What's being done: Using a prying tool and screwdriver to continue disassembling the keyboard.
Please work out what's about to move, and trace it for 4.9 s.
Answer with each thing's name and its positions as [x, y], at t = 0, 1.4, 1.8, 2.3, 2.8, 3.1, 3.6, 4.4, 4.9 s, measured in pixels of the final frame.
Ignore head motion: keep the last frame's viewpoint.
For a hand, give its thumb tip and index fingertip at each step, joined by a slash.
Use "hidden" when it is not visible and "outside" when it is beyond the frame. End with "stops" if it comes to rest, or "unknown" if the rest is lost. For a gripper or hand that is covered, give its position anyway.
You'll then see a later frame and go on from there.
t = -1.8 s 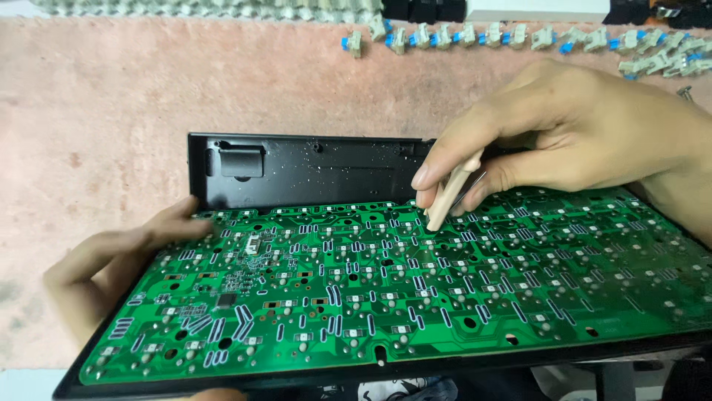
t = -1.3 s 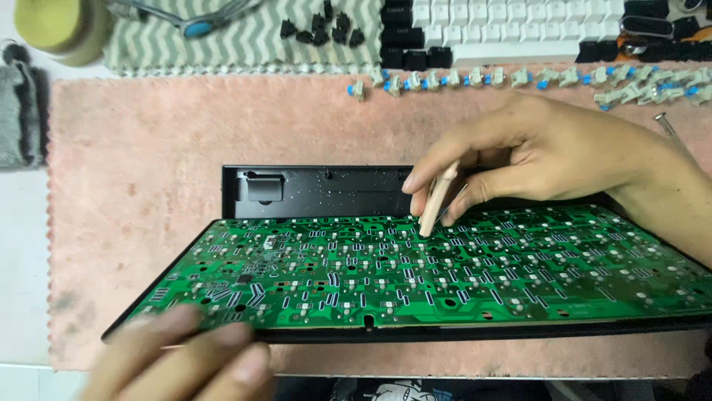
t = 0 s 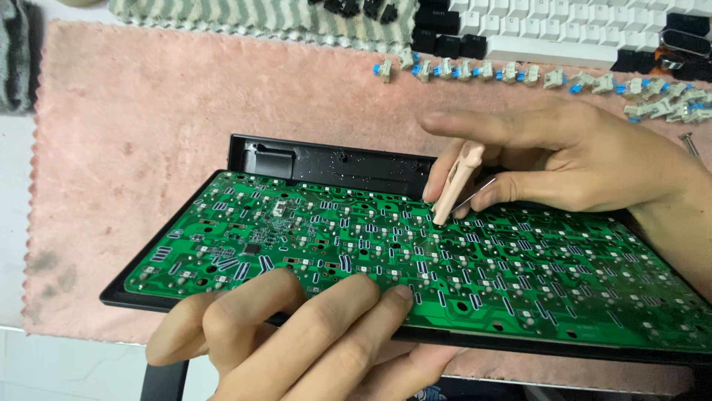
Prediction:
green keyboard circuit board in black frame: [398, 262] [390, 263] [388, 265] [381, 263] stops
pink nail clipper: [459, 185] [452, 185] [458, 189] [456, 192] [452, 197] stops
left hand: [458, 340]/[398, 292] [436, 341]/[386, 297] [429, 341]/[386, 298] [403, 343]/[390, 294] [408, 348]/[388, 295] [403, 348]/[385, 295] [398, 341]/[383, 302] [400, 356]/[386, 302] [401, 357]/[391, 305]
right hand: [478, 208]/[425, 135] [475, 208]/[419, 147] [481, 232]/[436, 163] [480, 238]/[440, 169] [476, 239]/[435, 171] [470, 243]/[430, 175] [453, 237]/[435, 190] [461, 237]/[427, 181] [465, 237]/[423, 172]

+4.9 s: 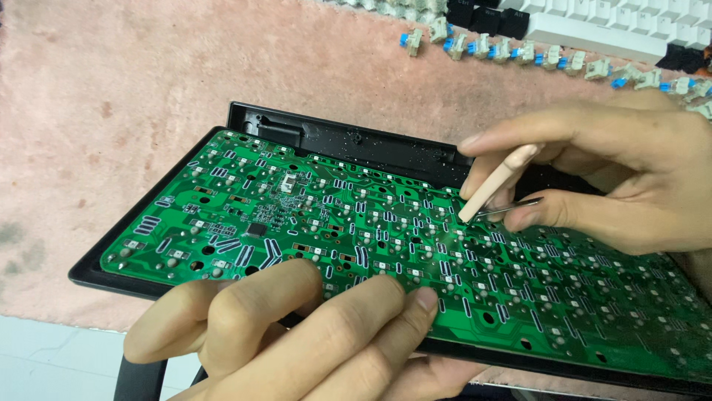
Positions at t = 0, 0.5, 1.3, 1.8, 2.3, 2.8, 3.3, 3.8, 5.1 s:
green keyboard circuit board in black frame: [414, 254] [414, 254] [415, 253] [417, 260] [417, 260] [427, 258] [438, 255] [420, 267] [421, 259]
pink nail clipper: [495, 185] [491, 190] [500, 189] [500, 187] [499, 190] [508, 191] [518, 186] [502, 189] [540, 162]
left hand: [441, 360]/[426, 298] [456, 354]/[421, 294] [431, 350]/[425, 298] [450, 350]/[418, 293] [446, 356]/[422, 290] [478, 355]/[427, 288] [488, 374]/[431, 290] [470, 370]/[418, 303] [486, 395]/[428, 302]
right hand: [505, 227]/[467, 150] [491, 225]/[466, 165] [491, 202]/[493, 196] [512, 205]/[475, 184] [503, 202]/[482, 193] [500, 180]/[505, 198] [510, 182]/[505, 199] [510, 194]/[482, 205] [544, 215]/[525, 167]

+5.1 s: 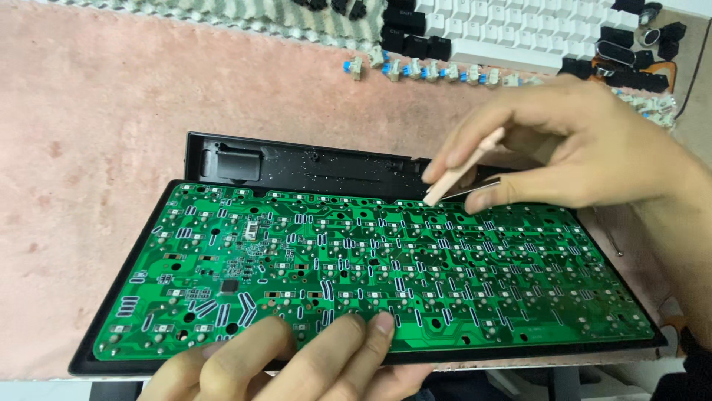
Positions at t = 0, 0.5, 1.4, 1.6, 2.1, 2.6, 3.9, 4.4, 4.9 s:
green keyboard circuit board in black frame: [373, 270] [373, 265] [377, 243] [378, 243] stops
pink nail clipper: [462, 170] [499, 148] [526, 97] [535, 92] [523, 94] stops
small silver precision screwdriver: [611, 241] [611, 241] [611, 241] [609, 210] [607, 170] [618, 174] [483, 194] [529, 250] [454, 261]
left hand: [435, 373]/[380, 309] [406, 357]/[371, 325] [389, 323]/[362, 309] [396, 314]/[370, 300] [403, 336]/[385, 269] [360, 280]/[391, 233] [371, 271]/[397, 224] [381, 255]/[399, 231] [378, 258]/[411, 230]
right hand: [471, 215]/[450, 178] [498, 185]/[499, 151] [521, 129]/[528, 89] [533, 122]/[547, 89] [601, 185]/[621, 160] [621, 182]/[621, 196] [460, 203]/[471, 191] [487, 244]/[516, 232] [435, 243]/[431, 234]

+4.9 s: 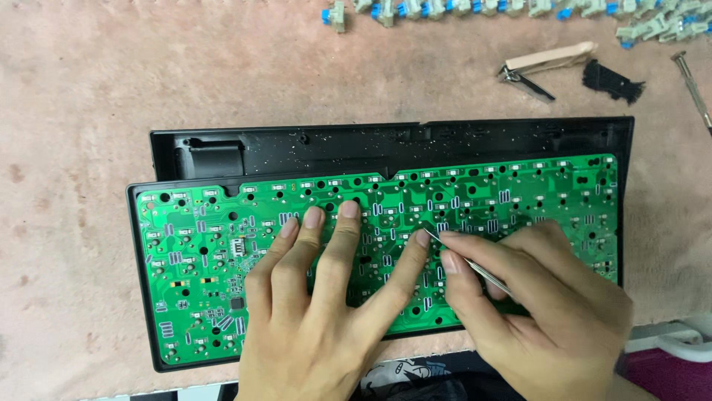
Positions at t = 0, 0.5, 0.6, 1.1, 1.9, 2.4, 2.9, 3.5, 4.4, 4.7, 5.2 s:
small silver precision screwdriver: [478, 268] [472, 262] [442, 231] [447, 235] [443, 230] stops
left hand: [387, 271]/[424, 235] [395, 276]/[431, 234] [398, 278]/[432, 232] [419, 296]/[435, 236] [404, 283]/[432, 234] [404, 278]/[429, 230] [421, 289]/[430, 228] [420, 295]/[425, 225] [436, 305]/[423, 226] [445, 306]/[423, 228] [450, 315]/[425, 227]
right hand: [454, 249]/[448, 238] [455, 239]/[446, 231] [456, 240]/[447, 232] [459, 247]/[455, 233] [459, 237]/[454, 223] [457, 232]/[450, 226] [456, 235]/[449, 227] [454, 241]/[446, 227] [452, 236]/[447, 229] stops

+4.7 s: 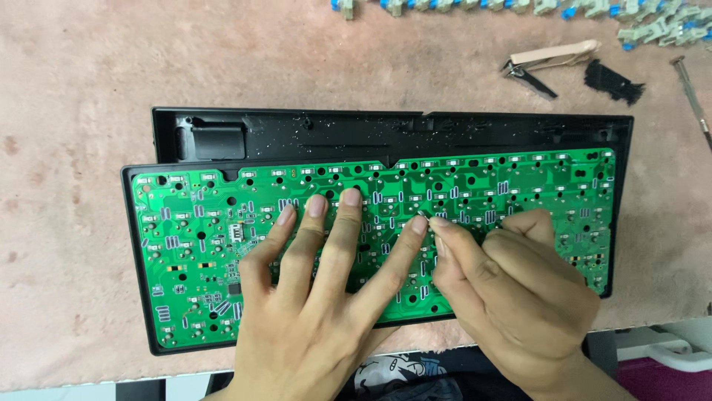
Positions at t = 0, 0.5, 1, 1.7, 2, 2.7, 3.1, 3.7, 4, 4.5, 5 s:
small silver precision screwdriver: [433, 231] [434, 228] [434, 229] [432, 228] [441, 229] [590, 253] [565, 224] [498, 248] [480, 262] [465, 265] [472, 275]
left hand: [437, 303]/[421, 226] [441, 313]/[424, 225] [422, 279]/[420, 222] [394, 273]/[418, 225] [381, 283]/[425, 236] [382, 301]/[408, 253] [372, 275]/[404, 226] [377, 266]/[404, 221] [378, 266]/[409, 223] stops
right hand: [444, 236]/[442, 229] [442, 234]/[442, 228] [440, 237]/[441, 227] [444, 235]/[440, 229] [459, 243]/[450, 234] [565, 252]/[563, 238] [552, 224]/[518, 216] [442, 231]/[457, 231] [430, 232]/[435, 233] [430, 231]/[429, 220] [431, 239]/[439, 247]

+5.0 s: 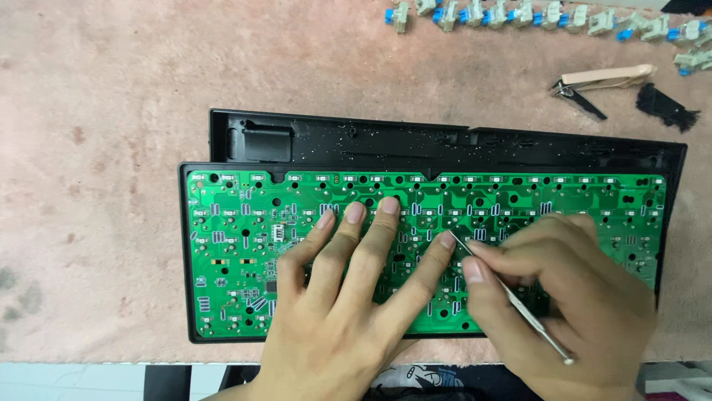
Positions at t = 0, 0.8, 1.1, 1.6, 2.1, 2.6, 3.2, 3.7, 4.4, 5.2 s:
small silver precision screwdriver: [512, 297] [503, 293] [506, 296] [506, 293] [505, 293] [504, 293] [500, 290] [501, 292] [503, 290] [497, 288]
right hand: [469, 257]/[478, 266] [468, 255]/[482, 277] [467, 256]/[483, 277] [468, 256]/[482, 279] [469, 256]/[486, 282] [467, 256]/[484, 282] [466, 257]/[484, 281] [464, 257]/[486, 285] [466, 254]/[484, 280] [464, 255]/[489, 286]

